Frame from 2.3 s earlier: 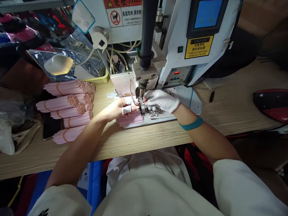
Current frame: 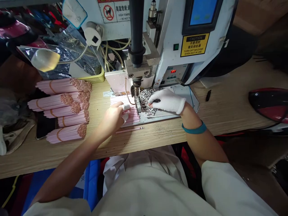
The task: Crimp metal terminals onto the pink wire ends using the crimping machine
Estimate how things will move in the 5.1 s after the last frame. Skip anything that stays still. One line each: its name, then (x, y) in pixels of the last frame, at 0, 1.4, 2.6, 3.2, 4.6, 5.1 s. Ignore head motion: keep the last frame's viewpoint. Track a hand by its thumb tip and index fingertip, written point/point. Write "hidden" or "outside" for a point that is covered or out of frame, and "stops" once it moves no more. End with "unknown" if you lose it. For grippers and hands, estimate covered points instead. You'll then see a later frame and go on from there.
pink wire with metal terminal: hidden (132, 102) (134, 125) (130, 137) stops
left hand: (126, 114)/(128, 113) (130, 106)/(129, 108) (130, 122)/(129, 124) (129, 111)/(130, 111) (131, 107)/(130, 108) (131, 107)/(131, 107)
right hand: (151, 104)/(148, 106) (139, 102)/(140, 99) (151, 112)/(148, 112) (149, 104)/(146, 106) (139, 103)/(140, 100) (139, 103)/(140, 99)

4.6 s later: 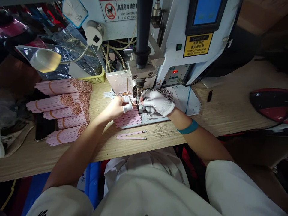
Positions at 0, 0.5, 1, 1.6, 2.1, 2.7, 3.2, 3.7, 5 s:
pink wire with metal terminal: (135, 104) (135, 104) (136, 103) (136, 104) (136, 104) (136, 103) (133, 130) stops
left hand: (133, 108)/(132, 109) (133, 108)/(133, 109) (132, 107)/(132, 109) (133, 107)/(131, 109) (134, 107)/(132, 109) (133, 107)/(131, 108) (129, 111)/(131, 110) (129, 110)/(130, 110) (121, 107)/(128, 104)
right hand: (141, 104)/(142, 101) (141, 104)/(142, 100) (141, 104)/(143, 100) (141, 102)/(146, 107) (142, 103)/(143, 106) (141, 104)/(142, 105) (151, 101)/(149, 101) (148, 100)/(149, 99) (152, 105)/(150, 107)

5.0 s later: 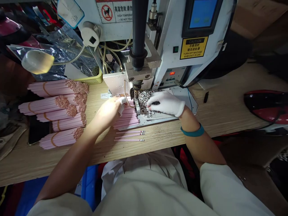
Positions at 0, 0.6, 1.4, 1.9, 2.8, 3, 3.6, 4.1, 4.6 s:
pink wire with metal terminal: hidden (130, 107) (132, 105) (133, 105) (133, 115) (130, 131) stops
left hand: (119, 108)/(125, 106) (132, 107)/(129, 110) (130, 110)/(129, 112) (130, 109)/(129, 111) (131, 120)/(131, 121) (126, 118)/(130, 114) (125, 112)/(127, 112) (132, 110)/(127, 115) unknown
right hand: (150, 107)/(148, 108) (150, 105)/(149, 106) (138, 105)/(140, 100) (138, 105)/(141, 100) (144, 113)/(148, 114) (150, 96)/(156, 101) (146, 103)/(144, 104) (143, 98)/(145, 99) (139, 105)/(140, 101)

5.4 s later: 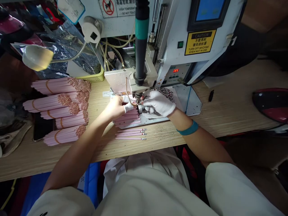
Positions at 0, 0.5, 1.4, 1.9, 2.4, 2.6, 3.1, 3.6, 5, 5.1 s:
left hand: (132, 107)/(131, 109) (134, 107)/(133, 108) (133, 122)/(133, 124) (139, 128)/(138, 129) (134, 130)/(135, 133) (126, 128)/(128, 132) (119, 134)/(120, 133) (131, 132)/(130, 135) (133, 109)/(132, 108) (132, 108)/(132, 108)
right hand: (141, 103)/(142, 99) (141, 103)/(143, 98) (150, 104)/(146, 105) (150, 103)/(148, 105) (149, 100)/(150, 101) (149, 102)/(148, 100) (148, 101)/(147, 101) (148, 102)/(146, 101) (140, 104)/(141, 101) (140, 103)/(142, 100)

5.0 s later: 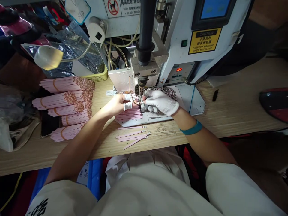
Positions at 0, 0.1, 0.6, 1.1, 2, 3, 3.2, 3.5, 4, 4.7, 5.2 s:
pink wire with metal terminal: (135, 102) (136, 102) (136, 101) (137, 102) (138, 128) hidden hidden hidden hidden hidden hidden
left hand: (135, 107)/(134, 107) (135, 107)/(135, 107) (135, 106)/(134, 107) (135, 105)/(133, 106) (128, 134)/(135, 131) unknown
right hand: (143, 102)/(144, 100) (143, 102)/(145, 99) (143, 102)/(146, 98) (143, 102)/(145, 97) (160, 93)/(157, 92) (148, 94)/(149, 94) (148, 95)/(149, 95) (149, 97)/(148, 95) (145, 101)/(146, 97) stops

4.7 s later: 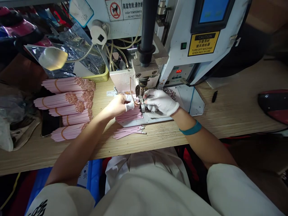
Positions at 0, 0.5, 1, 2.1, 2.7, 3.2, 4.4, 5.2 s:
pink wire with metal terminal: hidden hidden hidden hidden hidden (137, 103) (137, 103) (130, 105)
left hand: (133, 108)/(131, 108) (134, 107)/(132, 107) (135, 106)/(133, 107) (135, 120)/(135, 121) (132, 111)/(135, 113) (136, 107)/(136, 108) (135, 107)/(134, 109) (126, 109)/(124, 111)
right hand: (144, 102)/(145, 98) (144, 102)/(145, 98) (143, 102)/(145, 98) (148, 101)/(148, 101) (148, 102)/(147, 99) (143, 102)/(144, 99) (144, 100)/(146, 97) (150, 120)/(147, 119)

